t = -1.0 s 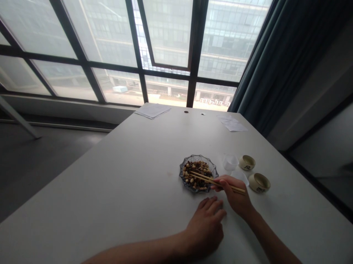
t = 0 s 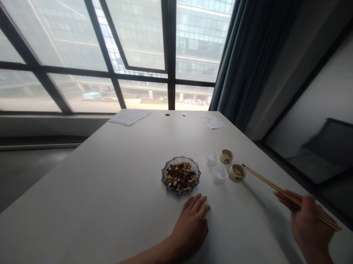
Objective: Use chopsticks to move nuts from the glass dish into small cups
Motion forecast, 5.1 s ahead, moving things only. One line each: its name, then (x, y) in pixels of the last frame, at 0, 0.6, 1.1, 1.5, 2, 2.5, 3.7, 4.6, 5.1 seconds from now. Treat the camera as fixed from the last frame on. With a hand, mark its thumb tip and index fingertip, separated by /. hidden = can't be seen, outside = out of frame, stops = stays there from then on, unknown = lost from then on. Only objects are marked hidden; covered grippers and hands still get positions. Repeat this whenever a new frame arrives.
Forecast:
pair of wooden chopsticks: (227, 178) (250, 175) (196, 162) (196, 162) (199, 169) (194, 170) (284, 192) (288, 196) (247, 183)

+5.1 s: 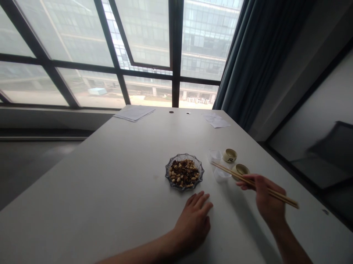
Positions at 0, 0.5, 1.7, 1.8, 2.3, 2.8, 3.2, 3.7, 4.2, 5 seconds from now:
pair of wooden chopsticks: (253, 183) (198, 171) (288, 197) (287, 199) (280, 200) (294, 210) (250, 180) (206, 171) (204, 173) (284, 192)
right hand: (255, 175)/(245, 178) (194, 166)/(192, 174) (293, 185)/(277, 188) (293, 188)/(279, 191) (287, 192)/(277, 194) (297, 200)/(287, 202) (253, 173)/(243, 174) (202, 168)/(200, 174) (201, 170)/(198, 177) (287, 180)/(274, 182)

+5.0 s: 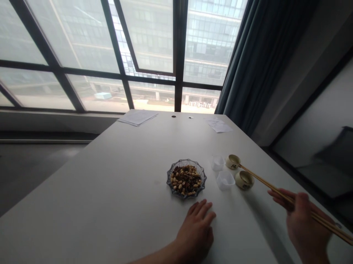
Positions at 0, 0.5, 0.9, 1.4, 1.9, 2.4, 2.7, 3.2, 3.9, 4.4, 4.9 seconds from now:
pair of wooden chopsticks: (292, 202) (292, 218) (295, 217) (212, 180) (208, 179) (205, 179) (217, 180) (299, 211) (287, 217) (293, 219) (217, 190)
small dark nut: hidden hidden hidden hidden hidden hidden (192, 164) (248, 169) hidden hidden hidden
right hand: (295, 190)/(281, 191) (295, 208)/(284, 206) (295, 206)/(283, 203) (209, 178)/(206, 184) (203, 178)/(201, 183) (201, 177)/(201, 186) (215, 177)/(210, 182) (301, 201)/(291, 200) (295, 209)/(284, 210) (299, 210)/(287, 210) (216, 184)/(211, 189)

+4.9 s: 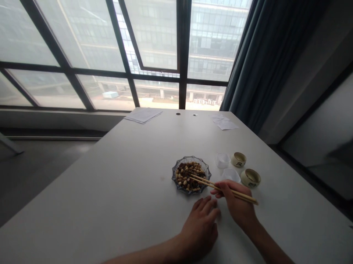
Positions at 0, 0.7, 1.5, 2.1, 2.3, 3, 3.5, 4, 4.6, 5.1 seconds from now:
pair of wooden chopsticks: (222, 188) (213, 186) (319, 217) (300, 215) (304, 217) (214, 187) (210, 185) (211, 186) (214, 188) (294, 208)
right hand: (220, 181)/(216, 187) (207, 178)/(206, 186) (327, 209)/(314, 210) (303, 206)/(293, 206) (306, 207)/(295, 206) (209, 184)/(208, 193) (207, 182)/(204, 189) (206, 183)/(206, 192) (210, 184)/(207, 191) (294, 195)/(282, 194)

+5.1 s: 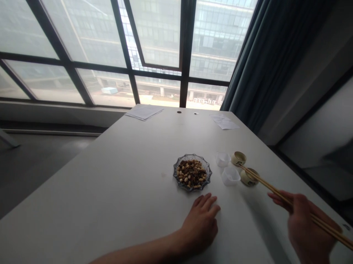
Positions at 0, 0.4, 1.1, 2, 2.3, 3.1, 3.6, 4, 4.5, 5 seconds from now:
pair of wooden chopsticks: (292, 205) (300, 212) (221, 183) (215, 178) (215, 178) (303, 206) (302, 208) (222, 180) (212, 178) (218, 179)
right hand: (293, 193)/(281, 192) (304, 202)/(294, 204) (222, 179)/(216, 183) (212, 173)/(208, 176) (213, 172)/(209, 175) (303, 194)/(290, 194) (301, 196)/(290, 196) (221, 175)/(217, 178) (210, 172)/(205, 176) (219, 171)/(213, 175)

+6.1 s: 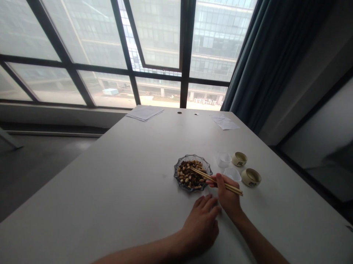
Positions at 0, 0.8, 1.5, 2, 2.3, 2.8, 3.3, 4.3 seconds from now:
pair of wooden chopsticks: (216, 180) (284, 199) (299, 209) (264, 196) (214, 178) (209, 177) (205, 178) (299, 205)
right hand: (215, 174)/(210, 177) (285, 187)/(272, 187) (303, 200)/(292, 201) (268, 189)/(258, 188) (215, 173)/(210, 179) (206, 171)/(202, 175) (203, 173)/(198, 179) (307, 194)/(291, 196)

